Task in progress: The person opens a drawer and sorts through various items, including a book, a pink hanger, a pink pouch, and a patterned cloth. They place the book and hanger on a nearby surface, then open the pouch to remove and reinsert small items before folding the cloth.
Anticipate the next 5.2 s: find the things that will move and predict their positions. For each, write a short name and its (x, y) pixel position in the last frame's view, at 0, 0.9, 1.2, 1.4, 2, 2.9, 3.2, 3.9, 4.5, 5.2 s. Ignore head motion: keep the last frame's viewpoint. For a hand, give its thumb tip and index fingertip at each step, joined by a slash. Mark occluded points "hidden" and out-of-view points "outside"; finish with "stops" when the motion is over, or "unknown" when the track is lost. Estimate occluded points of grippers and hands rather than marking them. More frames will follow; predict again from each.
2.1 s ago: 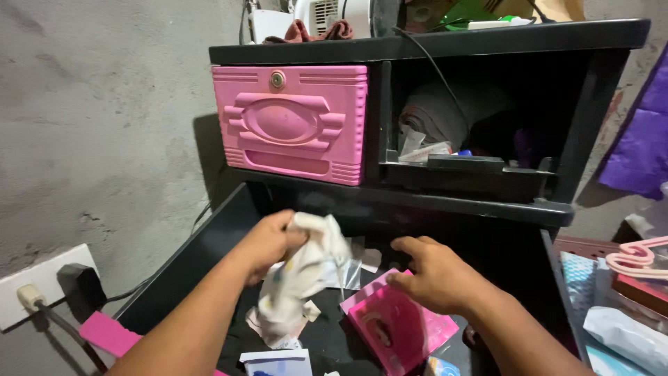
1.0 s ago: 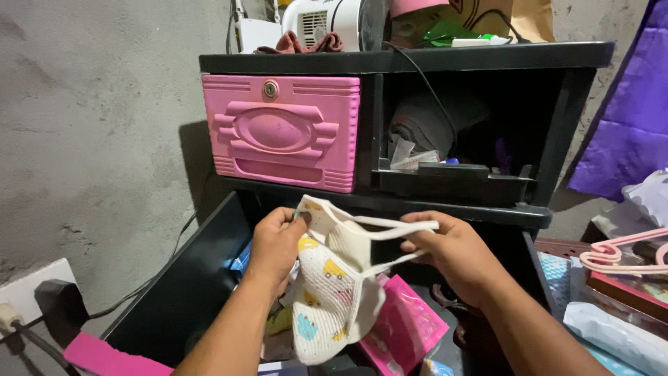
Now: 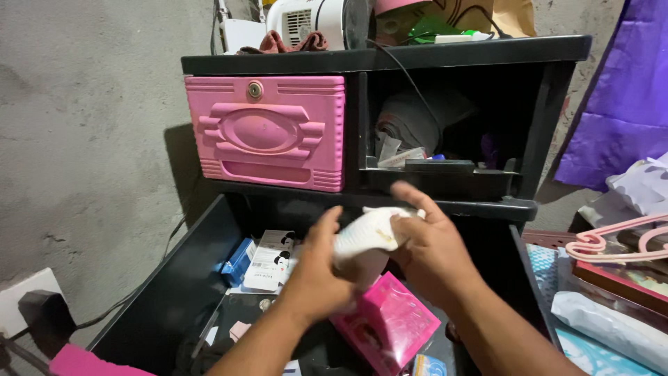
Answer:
white patterned cloth with straps: (363, 242) (345, 260) (342, 253) (344, 265) (348, 254) (358, 255) (367, 266) (368, 263) (359, 275) (347, 281)
left hand: (359, 268)/(338, 209) (280, 207)/(283, 219) (294, 215)/(283, 223) (293, 214)/(282, 222) (304, 214)/(309, 220) (330, 229)/(329, 215) (340, 250)/(349, 234) (360, 268)/(355, 250) (359, 243)/(344, 262) (321, 216)/(344, 230)
right hand: (398, 221)/(395, 192) (411, 225)/(398, 244) (408, 235)/(407, 235) (412, 243)/(415, 257) (410, 212)/(404, 217) (372, 219)/(373, 214) (408, 199)/(398, 200) (408, 197)/(393, 199) (381, 217)/(365, 229) (361, 246)/(356, 244)

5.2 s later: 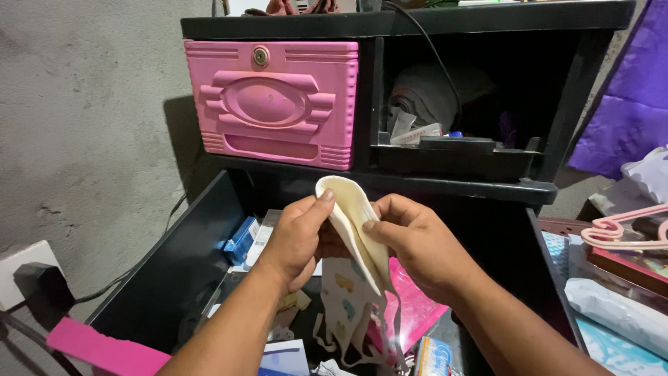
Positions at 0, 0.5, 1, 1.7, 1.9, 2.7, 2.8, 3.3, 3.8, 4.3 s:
white patterned cloth with straps: (353, 261) (355, 257) (384, 243) (361, 267) (355, 270) (368, 234) (371, 232) (351, 249) (348, 243) (362, 241)
left hand: (327, 192)/(350, 208) (331, 193)/(346, 209) (356, 230)/(369, 217) (364, 225)/(356, 213) (363, 219)/(359, 207) (359, 222)/(364, 204) (362, 220)/(351, 190) (348, 220)/(351, 219) (346, 220)/(353, 208) (367, 247)/(363, 218)
right hand: (369, 225)/(363, 222) (369, 220)/(369, 220) (443, 181)/(428, 179) (390, 210)/(402, 212) (380, 212)/(396, 208) (396, 203)/(379, 194) (406, 198)/(383, 188) (398, 206)/(424, 170) (347, 255)/(359, 186) (373, 220)/(376, 215)

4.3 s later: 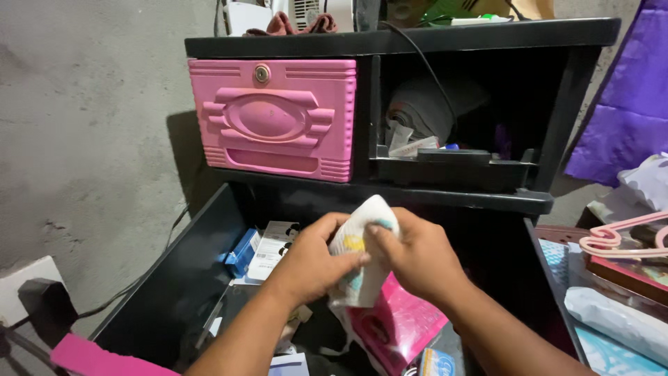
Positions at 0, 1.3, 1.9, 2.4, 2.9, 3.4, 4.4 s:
white patterned cloth with straps: (362, 251) (367, 221) (384, 205) (405, 192) (382, 214) (382, 232) (413, 200)
left hand: (367, 256)/(362, 227) (343, 219)/(355, 200) (370, 234)/(366, 205) (377, 253)/(385, 259) (341, 217)/(346, 225) (337, 221)/(327, 220) (370, 252)/(375, 259)
right hand: (372, 230)/(375, 225) (393, 202)/(381, 198) (405, 194)/(384, 190) (426, 186)/(411, 177) (396, 223)/(388, 193) (392, 235)/(385, 212) (419, 203)/(420, 179)

